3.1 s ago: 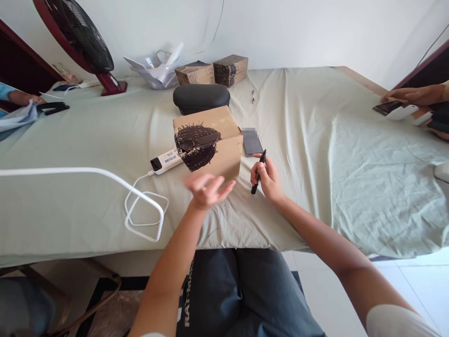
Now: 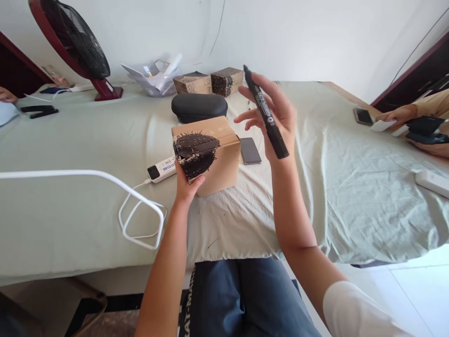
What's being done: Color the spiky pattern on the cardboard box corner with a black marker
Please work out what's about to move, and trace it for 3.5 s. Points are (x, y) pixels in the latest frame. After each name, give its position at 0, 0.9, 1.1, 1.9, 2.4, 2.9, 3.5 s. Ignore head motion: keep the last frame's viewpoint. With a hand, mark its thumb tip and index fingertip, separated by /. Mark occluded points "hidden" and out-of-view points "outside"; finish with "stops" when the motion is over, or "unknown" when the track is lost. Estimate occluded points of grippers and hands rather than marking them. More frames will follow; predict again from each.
black marker: (267, 113) (275, 105) (228, 163) (227, 180) (223, 185) (219, 204) (254, 186)
black marker cap: hidden (206, 183) (199, 185) (203, 190) (210, 191) (207, 201) (241, 187)
left hand: (205, 177)/(182, 151) (198, 187)/(207, 196) (196, 191)/(203, 197) (195, 190)/(202, 198) (204, 189)/(210, 198) (198, 198)/(200, 203) (155, 181)/(166, 183)
right hand: (254, 102)/(252, 78) (256, 101)/(255, 136) (220, 165)/(244, 173) (222, 184)/(218, 187) (221, 188)/(226, 195) (208, 208)/(223, 207) (235, 191)/(245, 196)

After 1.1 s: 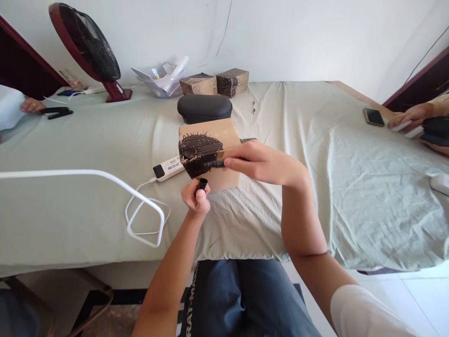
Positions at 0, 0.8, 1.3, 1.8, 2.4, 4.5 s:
cardboard box with black spiky corner: (208, 152) (208, 152) (208, 152) (208, 152) (208, 152) (220, 150)
black marker: (228, 163) (230, 179) (227, 183) (220, 200) (255, 186) (255, 197)
black marker cap: (202, 184) (205, 189) (212, 191) (209, 200) (244, 188) hidden
left hand: (199, 190)/(205, 196) (198, 189)/(204, 198) (207, 189)/(212, 198) (200, 197)/(203, 202) (160, 179)/(170, 181) (205, 176)/(204, 162)
right hand: (222, 164)/(246, 173) (225, 184)/(220, 186) (224, 188)/(228, 195) (210, 207)/(225, 207) (238, 192)/(247, 197) (237, 177)/(236, 151)

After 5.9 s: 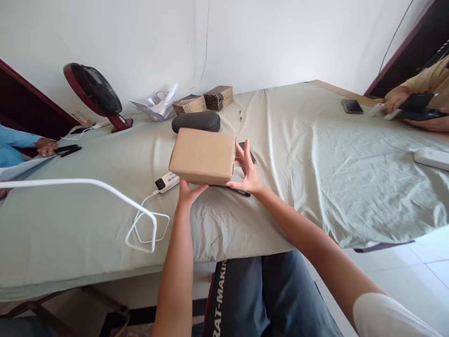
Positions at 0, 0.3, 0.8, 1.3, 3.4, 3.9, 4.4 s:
cardboard box with black spiky corner: (203, 157) (196, 155) (198, 153) (193, 148) (196, 187) (191, 206) (190, 203)
black marker: (240, 192) (240, 192) (240, 192) (240, 192) (240, 192) (244, 188) (247, 186)
left hand: (207, 185)/(190, 165) (201, 180)/(192, 166) (186, 170)/(192, 160) (194, 171)/(197, 164) (172, 201)/(157, 173) (193, 213)/(144, 194) (196, 215)/(146, 198)
right hand: (226, 189)/(247, 138) (220, 193)/(218, 151) (224, 201)/(220, 151) (211, 194)/(239, 147) unknown

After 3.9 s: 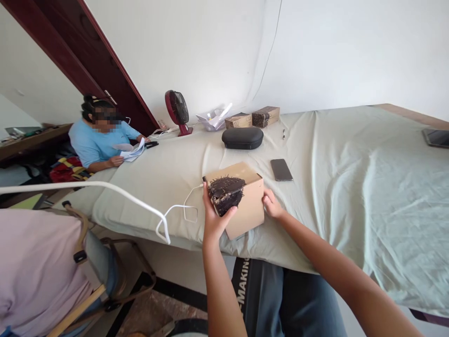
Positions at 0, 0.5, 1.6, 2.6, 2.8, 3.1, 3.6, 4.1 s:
cardboard box with black spiky corner: (235, 198) (234, 197) (236, 192) (238, 192) (227, 192) (223, 191) stops
black marker: (279, 200) (280, 199) (293, 162) (270, 156) (277, 151) (269, 183) (271, 190) (264, 185)
left hand: (234, 204)/(203, 183) (235, 207)/(203, 185) (238, 212)/(206, 187) (242, 214)/(208, 188) (230, 205)/(193, 191) stops
right hand: (261, 195)/(247, 189) (257, 192)/(255, 191) (282, 154)/(281, 159) (255, 144)/(249, 155) (262, 148)/(258, 146) (269, 177)/(265, 173) (271, 193)/(266, 191) (262, 185)/(260, 185)

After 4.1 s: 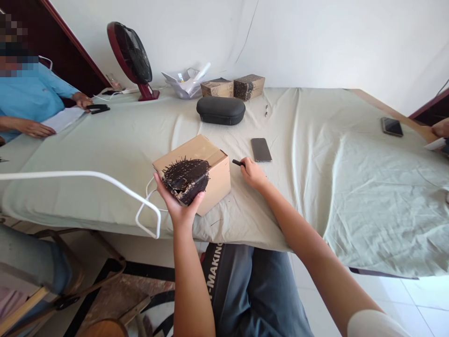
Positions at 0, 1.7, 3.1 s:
cardboard box with black spiky corner: (194, 174) (197, 165) (207, 168)
black marker: (244, 166) (263, 169) (263, 169)
right hand: (241, 166)/(239, 165) (232, 189)/(223, 166) (239, 188)/(231, 151)

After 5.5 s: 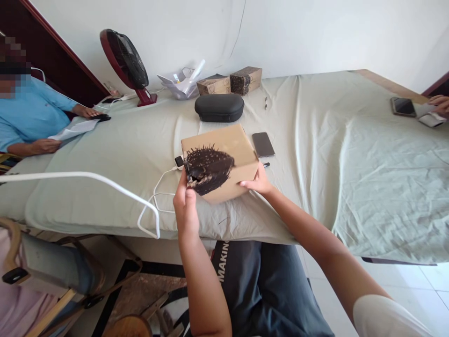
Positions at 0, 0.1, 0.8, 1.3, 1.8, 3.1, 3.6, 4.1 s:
cardboard box with black spiky corner: (220, 165) (222, 170) (219, 172) (220, 171) (219, 176) (198, 169) stops
black marker: (266, 165) (266, 165) (268, 160) (268, 158) (238, 127) (253, 166) (247, 169) (247, 202)
left hand: (194, 186)/(190, 165) (213, 191)/(191, 163) (221, 194)/(188, 167) (221, 198)/(188, 169) (220, 202)/(190, 172) (194, 199)/(157, 184) (199, 205)/(168, 193) (238, 192)/(238, 205)

